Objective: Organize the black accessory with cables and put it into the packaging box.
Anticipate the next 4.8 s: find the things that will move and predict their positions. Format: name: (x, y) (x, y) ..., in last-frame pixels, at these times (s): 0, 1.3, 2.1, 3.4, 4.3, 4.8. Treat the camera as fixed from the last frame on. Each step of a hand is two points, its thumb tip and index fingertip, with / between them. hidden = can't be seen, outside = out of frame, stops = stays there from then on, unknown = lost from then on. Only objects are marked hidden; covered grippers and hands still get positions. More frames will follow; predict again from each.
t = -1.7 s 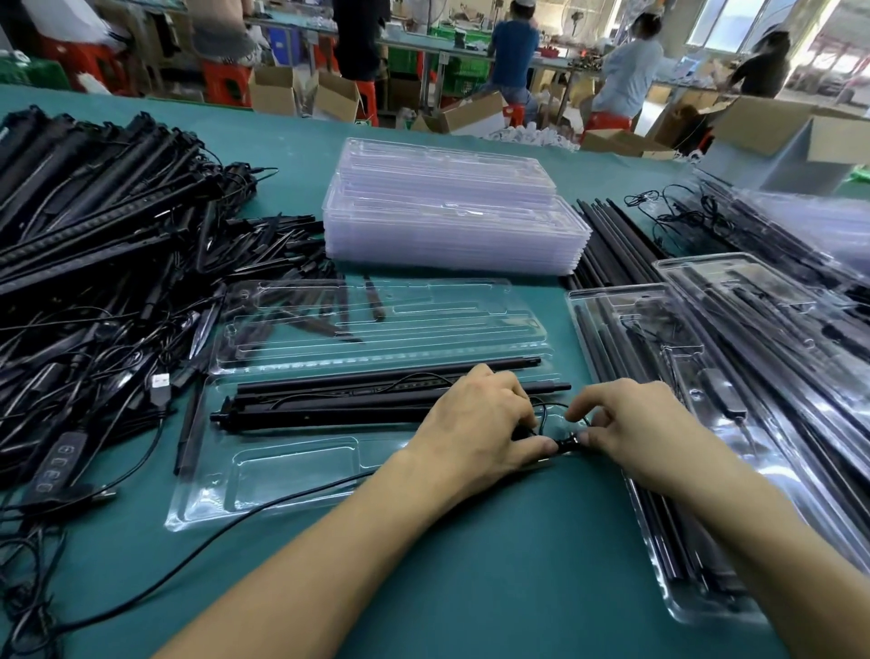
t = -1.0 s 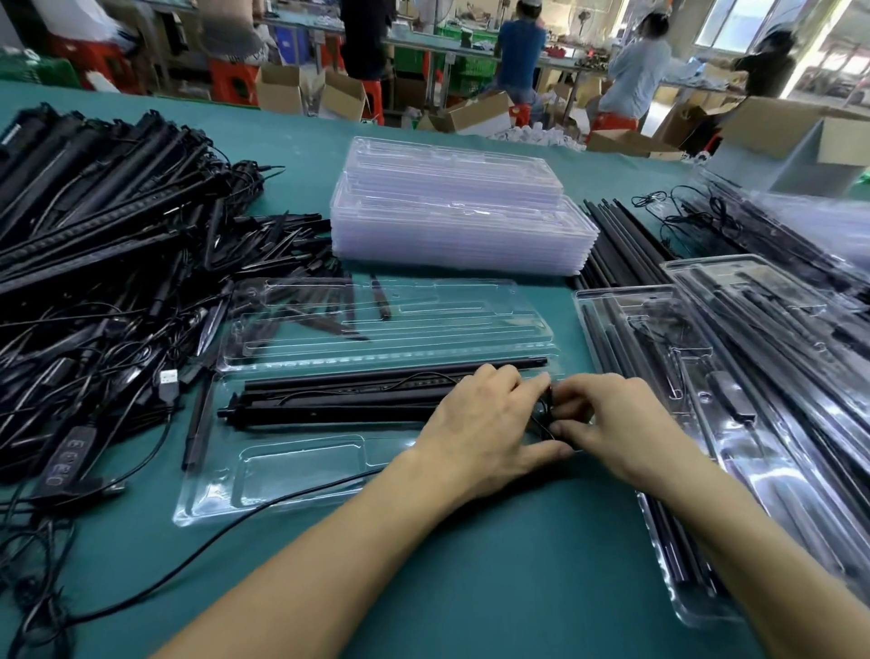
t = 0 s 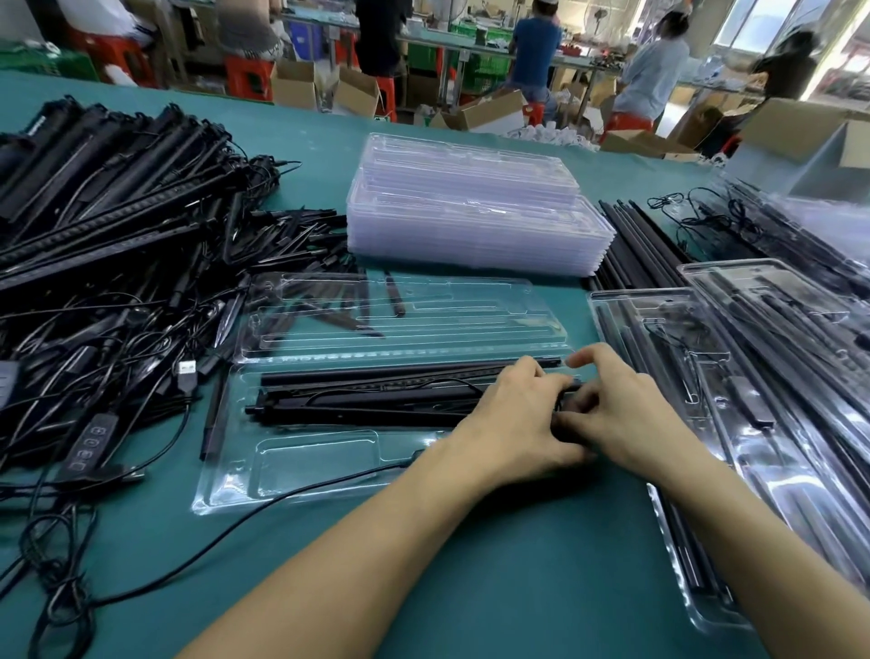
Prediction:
left hand: (593, 451)/(582, 383) (481, 413)/(469, 360) (480, 404)/(470, 361) (473, 411)/(471, 385) (523, 434)/(482, 376) (560, 448)/(534, 371)
right hand: (553, 419)/(563, 370) (529, 428)/(536, 354) (564, 409)/(549, 386) (535, 422)/(538, 393) (531, 419)/(536, 364) (540, 416)/(523, 398)

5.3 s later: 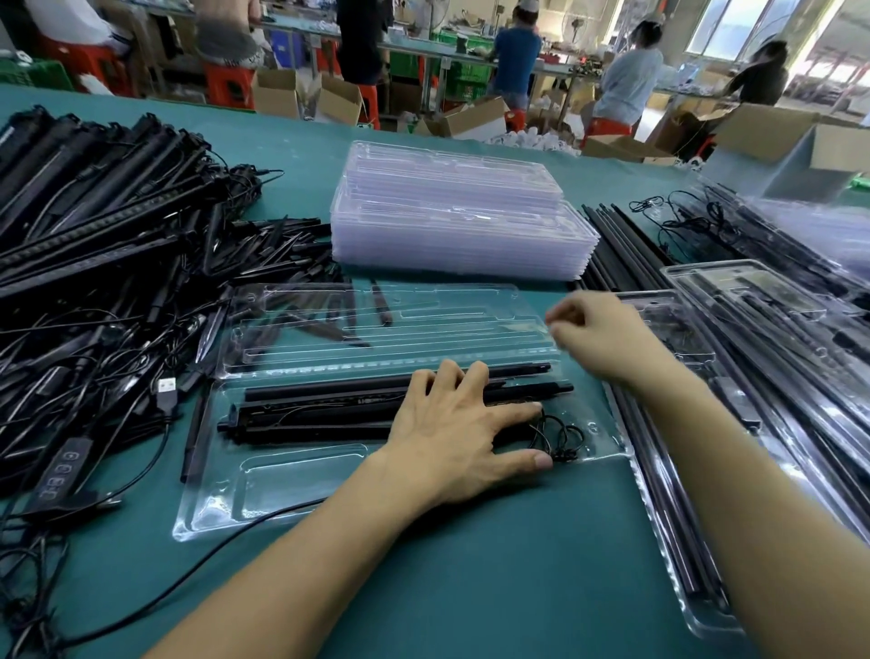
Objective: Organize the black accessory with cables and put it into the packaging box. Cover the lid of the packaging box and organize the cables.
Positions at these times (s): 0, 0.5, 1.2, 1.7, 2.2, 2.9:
clear plastic clamshell packaging box: (386, 405) (395, 386) (389, 426) (386, 436) (393, 432) (387, 412)
left hand: (555, 451)/(540, 389) (549, 454)/(539, 392) (535, 458)/(506, 381) (535, 538)/(522, 537) (486, 489)/(476, 388) (382, 490)/(395, 427)
right hand: (551, 325)/(539, 319) (565, 219)/(534, 256) (584, 421)/(551, 381) (598, 433)/(547, 382) (579, 419)/(568, 365) (583, 435)/(600, 455)

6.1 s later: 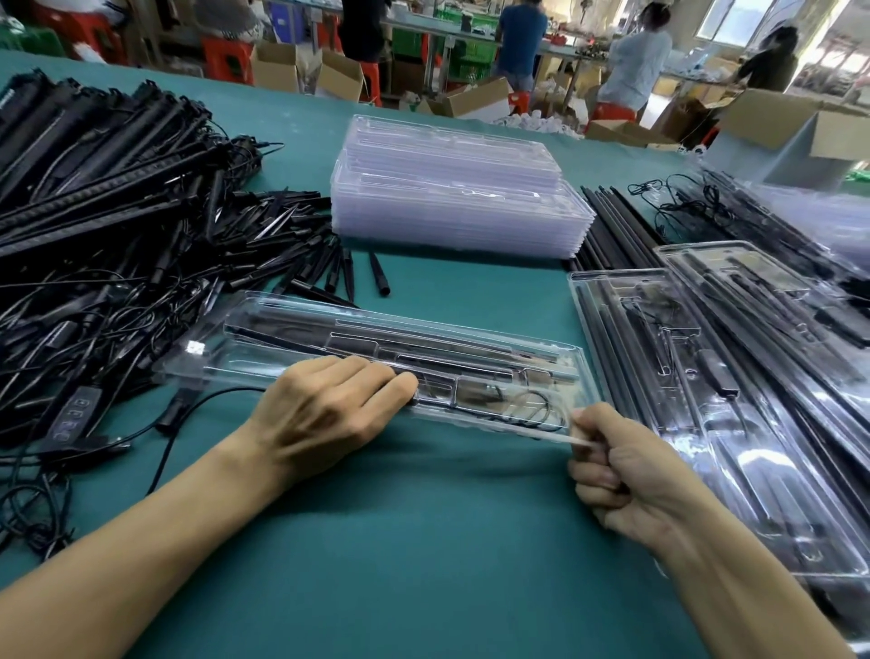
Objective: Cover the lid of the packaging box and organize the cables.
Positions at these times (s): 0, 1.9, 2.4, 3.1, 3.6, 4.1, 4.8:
clear plastic clamshell packaging box: (391, 367) (395, 368) (393, 367) (429, 363) (428, 366) (450, 322) (397, 316)
black light bar accessory with cable and controller: (391, 364) (395, 365) (393, 364) (425, 361) (422, 358) (450, 322) (397, 317)
right hand: (567, 416)/(604, 437) (567, 431)/(598, 452) (568, 433)/(592, 445) (431, 353)/(428, 371) (419, 380)/(432, 374) (442, 344)/(443, 348) (400, 332)/(406, 335)

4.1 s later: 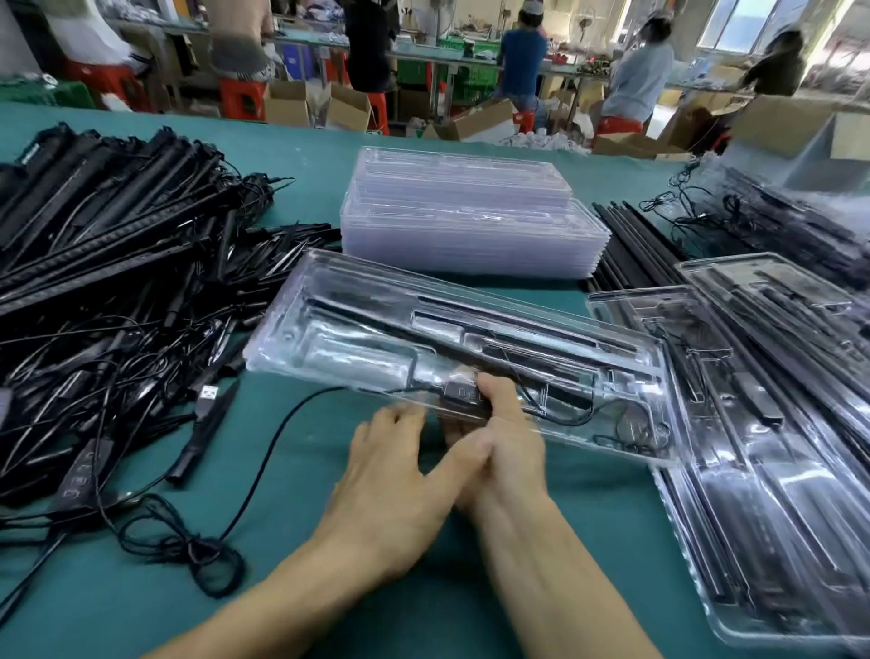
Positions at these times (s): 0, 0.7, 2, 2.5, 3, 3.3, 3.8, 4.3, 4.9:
clear plastic clamshell packaging box: (465, 355) (410, 352) (396, 347) (389, 344) (362, 337) (371, 344) (380, 349) (375, 350) (389, 350)
black light bar accessory with cable and controller: (465, 355) (410, 352) (396, 348) (386, 344) (365, 340) (373, 343) (383, 349) (378, 350) (391, 352)
left hand: (488, 438)/(466, 419) (434, 375)/(398, 361) (421, 373)/(401, 359) (416, 371)/(399, 358) (374, 358)/(360, 357) (365, 355)/(339, 348) (364, 346)/(353, 353) (380, 362)/(365, 363) (382, 362)/(375, 361)
right hand: (458, 379)/(459, 381) (414, 369)/(420, 371) (412, 374)/(412, 373) (405, 371)/(413, 377) (557, 393)/(539, 414) (559, 402)/(557, 427) (550, 425)/(570, 474) (544, 424)/(553, 454) (546, 425)/(562, 456)

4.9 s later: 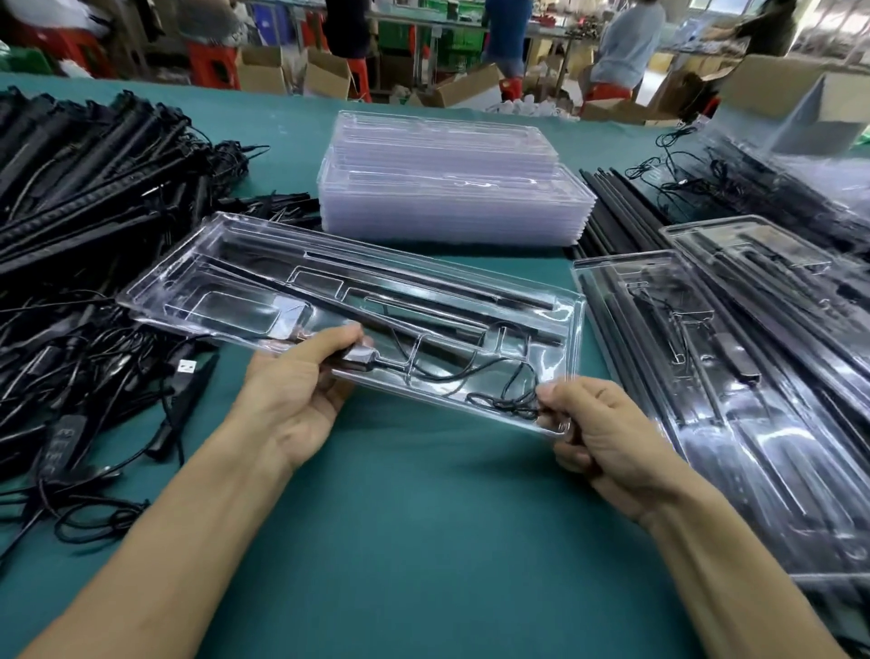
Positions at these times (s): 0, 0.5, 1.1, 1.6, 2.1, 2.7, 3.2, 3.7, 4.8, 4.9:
clear plastic clamshell packaging box: (370, 318) (366, 318) (373, 328) (359, 317) (353, 318) (359, 326) (331, 327) (328, 326) (315, 330) (311, 330)
black light bar accessory with cable and controller: (372, 319) (368, 318) (376, 327) (362, 318) (356, 318) (362, 323) (336, 323) (337, 323) (325, 324) (321, 324)
left hand: (364, 331)/(357, 330) (352, 322)/(327, 316) (354, 329)/(343, 328) (355, 323)/(345, 323) (350, 320)/(335, 318) (349, 326)/(341, 325) (346, 330)/(327, 328) stops
right hand: (530, 388)/(545, 417) (520, 387)/(552, 423) (520, 392)/(564, 424) (522, 388)/(534, 417) (522, 375)/(530, 411) (518, 386)/(543, 414) (542, 396)/(531, 399) (517, 429)/(537, 388) (492, 401)/(511, 386) (488, 386)/(514, 380)

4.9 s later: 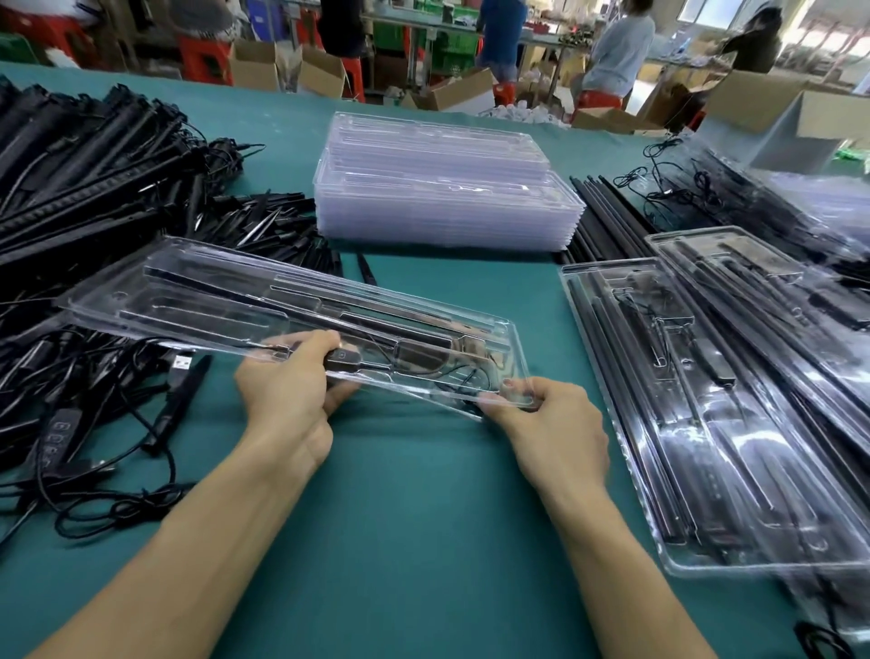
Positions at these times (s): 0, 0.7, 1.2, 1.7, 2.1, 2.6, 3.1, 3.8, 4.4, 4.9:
clear plastic clamshell packaging box: (307, 327) (305, 324) (315, 327) (317, 317) (336, 321) (349, 320) (345, 320) (347, 308) (349, 324) (352, 294)
black light bar accessory with cable and controller: (317, 322) (312, 321) (320, 318) (321, 316) (338, 318) (352, 320) (348, 319) (350, 312) (352, 321) (355, 301)
left hand: (337, 327)/(318, 331) (341, 332)/(313, 336) (340, 328)/(313, 331) (338, 326)/(311, 322) (340, 330)/(326, 325) (348, 331)/(328, 328) (348, 324)/(332, 321) (362, 324)/(345, 326) (364, 331)/(350, 327) (379, 327)/(360, 319)
right hand: (479, 385)/(504, 379) (446, 435)/(472, 375) (530, 358)/(516, 398) (499, 361)/(522, 384) (503, 376)/(520, 405) (514, 385)/(527, 411) (508, 375)/(520, 402) (520, 363)/(529, 388) (523, 362)/(534, 383) (542, 352)/(537, 368)

